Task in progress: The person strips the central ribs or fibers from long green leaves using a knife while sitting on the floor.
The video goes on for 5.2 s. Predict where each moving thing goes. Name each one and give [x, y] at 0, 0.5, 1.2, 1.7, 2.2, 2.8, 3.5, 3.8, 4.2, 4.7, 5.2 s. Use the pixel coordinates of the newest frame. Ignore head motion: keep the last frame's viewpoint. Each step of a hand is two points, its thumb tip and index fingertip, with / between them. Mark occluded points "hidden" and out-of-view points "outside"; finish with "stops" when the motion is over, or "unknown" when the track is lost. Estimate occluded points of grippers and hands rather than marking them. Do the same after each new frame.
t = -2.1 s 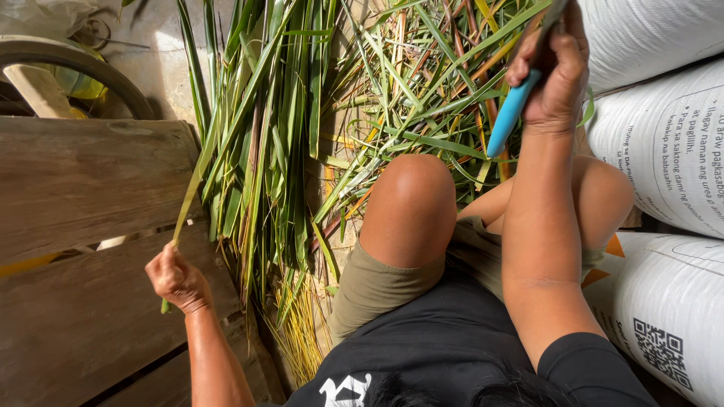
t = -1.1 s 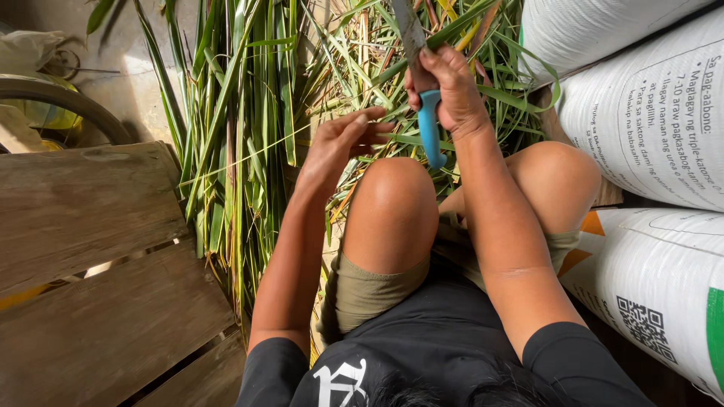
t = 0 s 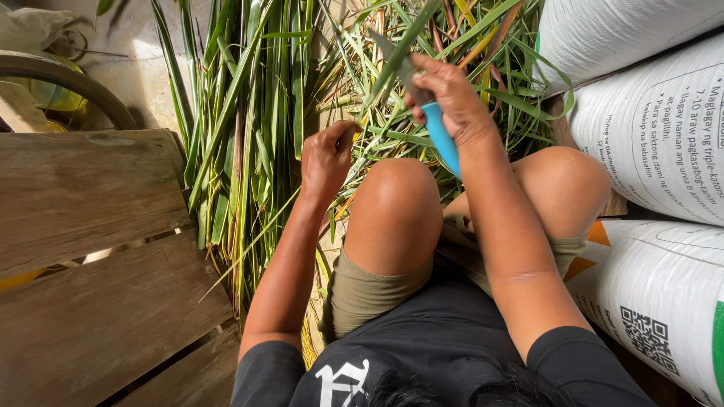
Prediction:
knife with blue handle: [423, 99] [438, 89] [395, 133] [389, 134] [419, 98] [496, 27] [411, 70] [357, 121] [346, 146] [421, 73] [406, 80]
long green palm leaf: [360, 119] [333, 167] [350, 118] [346, 120] [334, 159] [281, 192] [237, 340] [244, 244] [313, 145] [267, 251] [289, 347]
left hand: [349, 129]/[359, 129] [327, 164]/[335, 168] [352, 117]/[362, 115] [348, 115]/[360, 124] [339, 153]/[350, 156] [276, 198]/[290, 197] [241, 347]/[244, 337] [250, 251]/[257, 245] [321, 138]/[329, 147] [269, 258]/[276, 250] [294, 356]/[277, 358]
right hand: [413, 81]/[400, 57] [441, 68]/[441, 46] [381, 116]/[360, 92] [374, 118]/[354, 96] [409, 80]/[396, 56] [507, 35]/[525, 0] [381, 71]/[374, 74] [348, 116]/[337, 104] [331, 141]/[319, 124] [411, 48]/[417, 49] [393, 59]/[394, 68]

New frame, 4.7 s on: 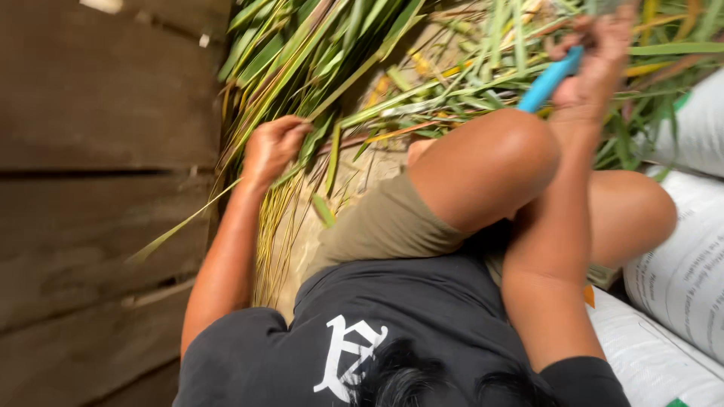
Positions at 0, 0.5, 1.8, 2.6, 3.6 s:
knife with blue handle: [577, 51] [560, 48] [576, 71] [580, 55] [531, 79]
long green palm leaf: [305, 124] [246, 226] hidden hidden hidden
long yellow-green palm leaf: hidden hidden [272, 117] outside [512, 23]
left hand: [305, 133]/[314, 130] [248, 236]/[229, 229] [229, 169]/[229, 165] outside [493, 38]/[501, 44]
right hand: [593, 17]/[596, 22] [571, 15]/[559, 25] [579, 40]/[568, 52] [590, 38]/[605, 9] [530, 57]/[524, 12]

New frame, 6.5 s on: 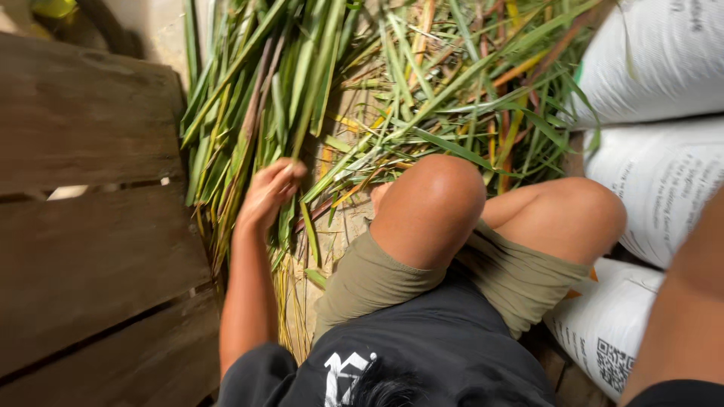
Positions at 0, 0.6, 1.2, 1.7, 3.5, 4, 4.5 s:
knife with blue handle: hidden [410, 117] [404, 118] [439, 85] hidden hidden [416, 96]
long yellow-green palm leaf: [311, 107] [371, 81] [369, 89] [376, 112] [379, 138] [346, 171] [322, 122]
left hand: [297, 169]/[304, 170] [370, 99]/[380, 104] [363, 107]/[376, 104] [346, 154]/[357, 145] [250, 260]/[260, 259] [228, 291]/[240, 290] [314, 133]/[325, 138]

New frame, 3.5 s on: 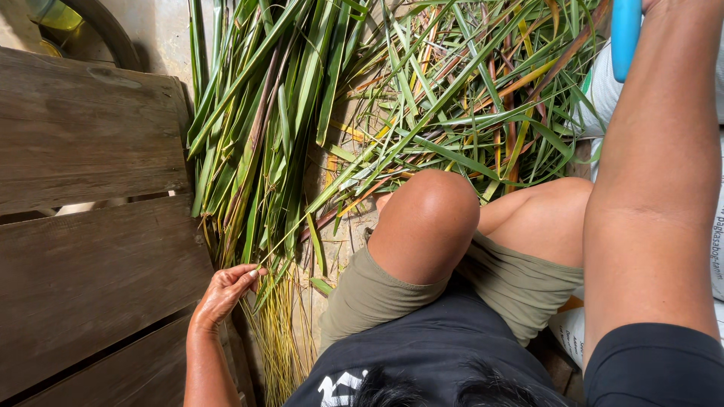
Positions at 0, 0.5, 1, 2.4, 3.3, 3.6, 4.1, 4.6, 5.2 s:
knife with blue handle: hidden hidden [425, 110] hidden [489, 91] [447, 127] [490, 91] [494, 100] [452, 112]
long yellow-green palm leaf: [385, 147] [351, 180] [330, 136] [143, 230] [335, 174] [398, 112] [385, 146] [359, 142] [379, 133]
left hand: [258, 272]/[268, 270] [236, 303]/[248, 301] [322, 148]/[332, 151] [199, 215]/[188, 209] [399, 122]/[404, 104] [408, 108]/[420, 104] [391, 143]/[401, 147] [374, 125]/[382, 121] [395, 127]/[405, 123]

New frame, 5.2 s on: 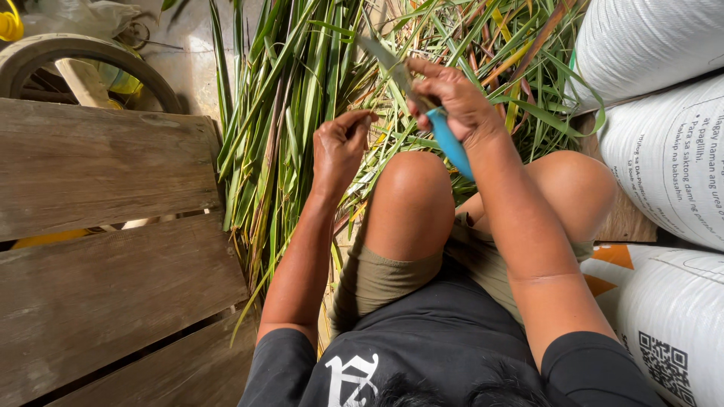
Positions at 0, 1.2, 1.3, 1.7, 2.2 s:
knife with blue handle: [424, 104] [409, 112] [407, 114] [413, 118] [467, 75]
long yellow-green palm leaf: [356, 130] [347, 132] [355, 120] [351, 127] [337, 176]
left hand: [369, 123]/[378, 119] [372, 112]/[382, 101] [384, 97]/[395, 87] [384, 94]/[399, 89] [380, 118]/[395, 115]
right hand: [414, 89]/[398, 64] [397, 92]/[377, 64] [396, 93]/[377, 67] [400, 98]/[382, 69] [442, 58]/[438, 27]

